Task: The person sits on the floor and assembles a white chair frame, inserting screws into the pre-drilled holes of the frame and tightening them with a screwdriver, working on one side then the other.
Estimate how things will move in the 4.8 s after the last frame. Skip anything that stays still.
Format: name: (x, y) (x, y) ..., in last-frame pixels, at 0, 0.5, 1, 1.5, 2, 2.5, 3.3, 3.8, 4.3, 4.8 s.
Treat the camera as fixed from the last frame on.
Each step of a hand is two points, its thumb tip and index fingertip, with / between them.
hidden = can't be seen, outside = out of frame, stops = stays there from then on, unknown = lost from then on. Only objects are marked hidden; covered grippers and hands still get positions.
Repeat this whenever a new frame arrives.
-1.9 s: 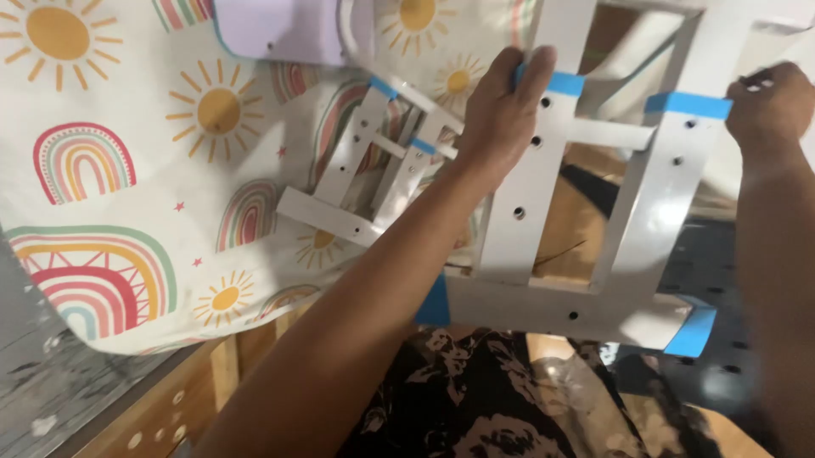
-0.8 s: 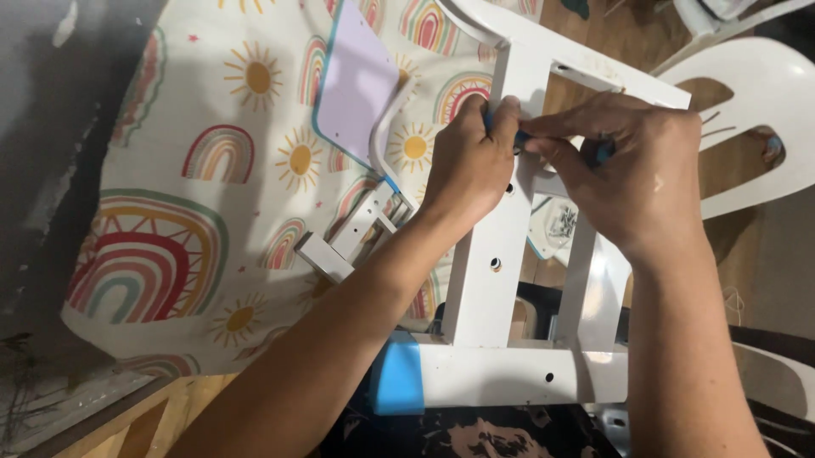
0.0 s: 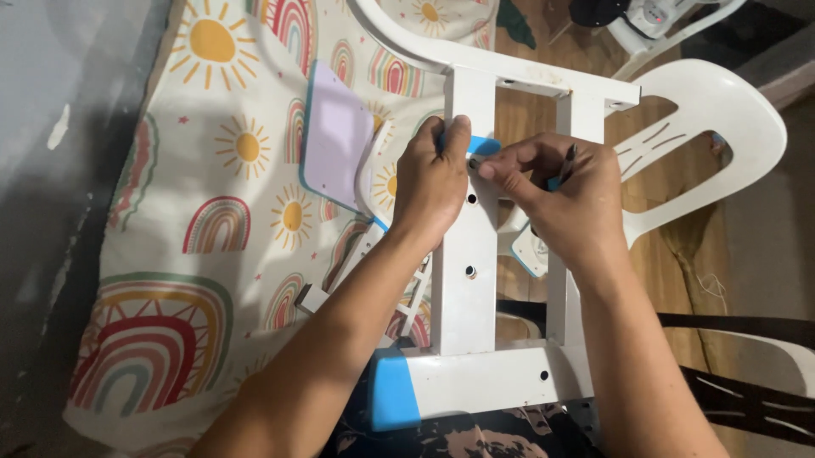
white metal chair frame with blue caps: (509, 223) (514, 200) (525, 199) (526, 199) (521, 207) (525, 202) stops
screwdriver with black and teal handle: (562, 173) (558, 165) (561, 165) (560, 148) (545, 146) (559, 171) (561, 156) (556, 152) (551, 150) (549, 152)
left hand: (463, 118)/(463, 141) (472, 123)/(472, 142) (481, 118)/(475, 128) (476, 123)/(476, 145) (473, 126)/(476, 143) (474, 128)/(476, 146) (473, 127)/(474, 148) (474, 126)/(474, 148) (474, 124)/(468, 138) (474, 124)/(467, 134)
right hand: (487, 168)/(494, 168) (495, 160)/(502, 156) (480, 169)/(507, 150) (485, 173)/(517, 142) (485, 169)/(497, 164) (484, 166)/(510, 152) (497, 164)/(512, 156) (489, 166)/(508, 162) stops

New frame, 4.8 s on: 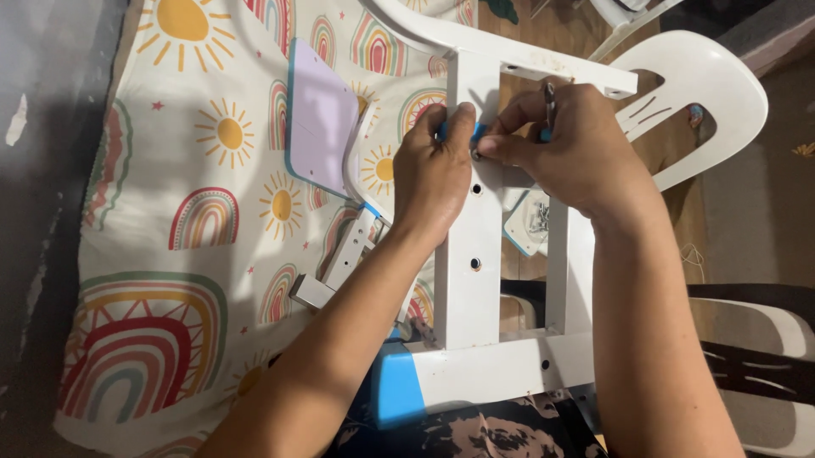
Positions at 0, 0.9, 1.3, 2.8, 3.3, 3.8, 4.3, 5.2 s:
white metal chair frame with blue caps: (520, 182) (515, 196) (512, 195) (507, 200) (504, 190) (507, 190) (510, 171) (514, 170)
screwdriver with black and teal handle: (549, 130) (539, 143) (548, 173) (556, 158) (550, 177) (564, 157) (556, 168) (566, 165)
left hand: (470, 101)/(461, 112) (466, 108)/(467, 129) (468, 101)/(461, 128) (475, 65)/(453, 117) (474, 63)/(456, 114) (471, 67)/(454, 116) (479, 68)/(453, 121) (475, 70)/(461, 113)

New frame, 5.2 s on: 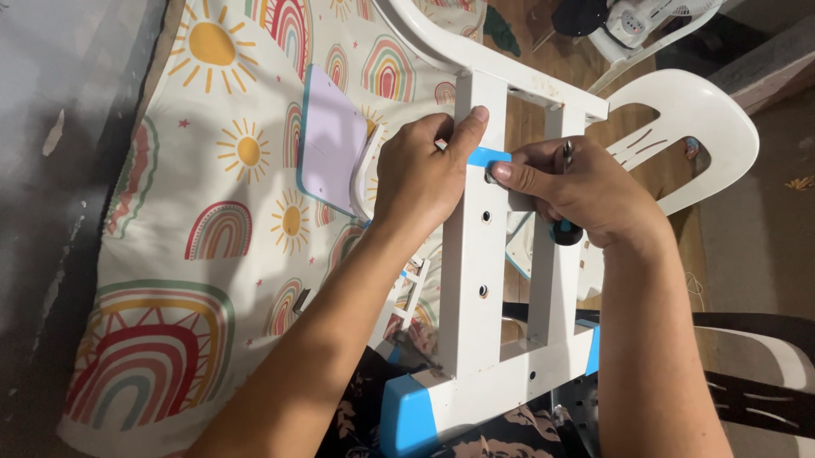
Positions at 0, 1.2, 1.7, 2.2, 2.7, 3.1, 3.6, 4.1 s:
white metal chair frame with blue caps: (517, 204) (508, 226) (502, 233) (504, 235) (508, 224) (511, 215) stops
screwdriver with black and teal handle: (567, 201) (564, 199) (564, 205) (552, 195) (560, 206) (549, 210) (548, 211) (552, 217)
right hand: (496, 174)/(506, 183) (496, 185)/(508, 177) (493, 187)/(508, 185) (494, 185)/(500, 173) (495, 190)/(501, 170) (492, 184)/(501, 170) stops

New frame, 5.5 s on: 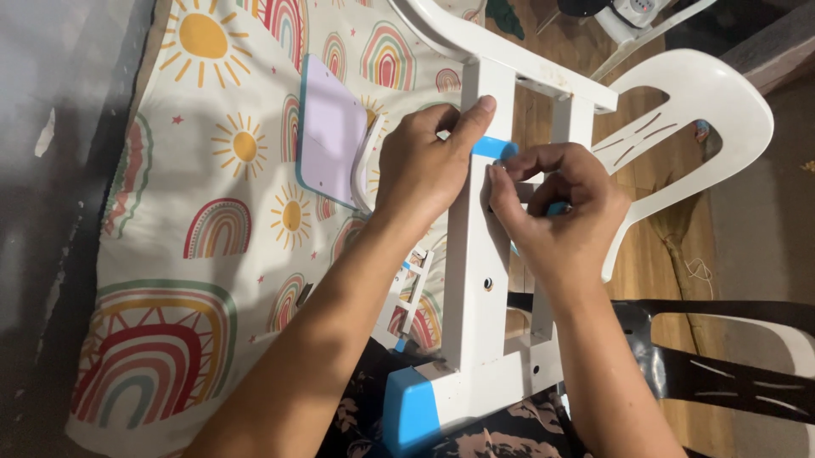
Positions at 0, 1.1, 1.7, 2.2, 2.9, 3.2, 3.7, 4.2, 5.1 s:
white metal chair frame with blue caps: (520, 197) (517, 211) (520, 200) (520, 198) (521, 197) (518, 202) (521, 203) (525, 199) (513, 227)
screwdriver with black and teal handle: (558, 207) (571, 195) (571, 207) (563, 212) (570, 205) (573, 211) (569, 219) (583, 184) (544, 154)
small silver screw: (498, 164) (496, 170) (499, 170) (497, 168) (497, 167) (490, 171) (491, 173) (489, 172) (483, 178)
left hand: (490, 101)/(474, 134) (492, 101)/(475, 135) (494, 100)/(475, 136) (492, 102)/(472, 145) (491, 70)/(465, 122) (486, 70)/(457, 127) (494, 188)/(479, 194) (485, 210)/(475, 185) (478, 216)/(473, 194)
right hand: (498, 173)/(519, 170) (500, 186)/(502, 165) (506, 165)/(513, 173) (507, 163)/(514, 169) (504, 159)/(518, 193) (503, 165)/(509, 201) (503, 164)/(493, 190) (513, 166)/(523, 139) (494, 179)/(506, 162)

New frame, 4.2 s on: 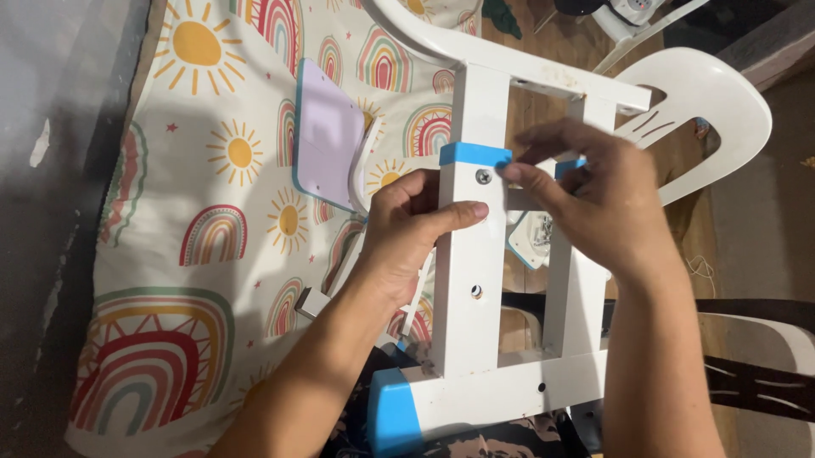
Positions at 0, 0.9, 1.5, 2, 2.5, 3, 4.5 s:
white metal chair frame with blue caps: (520, 201) (509, 229) (504, 225) (503, 222) (501, 219) (506, 216) (457, 261)
screwdriver with black and teal handle: (576, 184) (536, 156) (547, 174) (547, 185) (546, 188) hidden (617, 244)
left hand: (480, 213)/(471, 188) (474, 219)/(470, 197) (468, 214)/(468, 190) (469, 212)/(466, 186) (469, 211)/(465, 185) (473, 208)/(466, 182) (422, 231)/(409, 240)
right hand: (507, 169)/(516, 142) (488, 182)/(500, 165) (487, 176)/(490, 156) (482, 173)/(491, 157) (483, 178)/(491, 159) (488, 176)/(489, 163) (589, 200)/(581, 199)

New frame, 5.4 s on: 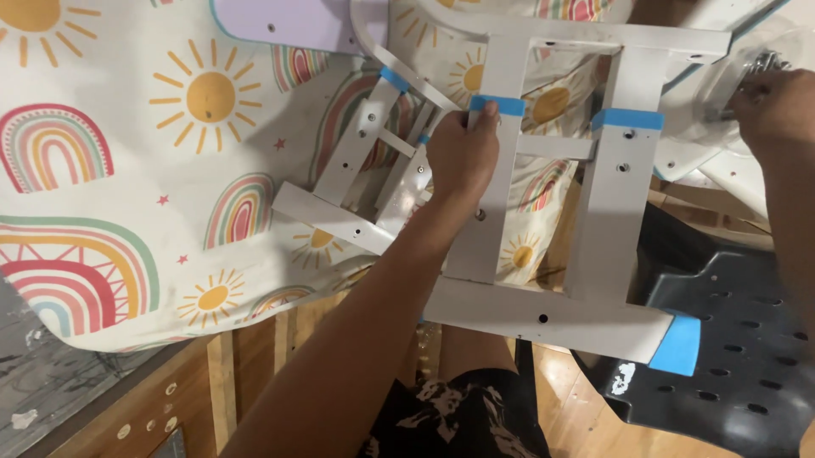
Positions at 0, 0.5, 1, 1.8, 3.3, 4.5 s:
white metal chair frame with blue caps: (554, 150) (555, 151) (628, 109) (415, 72) (302, 160) hidden
screwdriver with black and teal handle: outside outside outside (691, 276) hidden hidden
left hand: (494, 103)/(482, 127) (489, 102)/(475, 133) (520, 67)/(543, 76) (537, 9)/(605, 103) (363, 222)/(498, 171) unknown
right hand: (735, 106)/(741, 95) outside outside (689, 102)/(746, 53) unknown

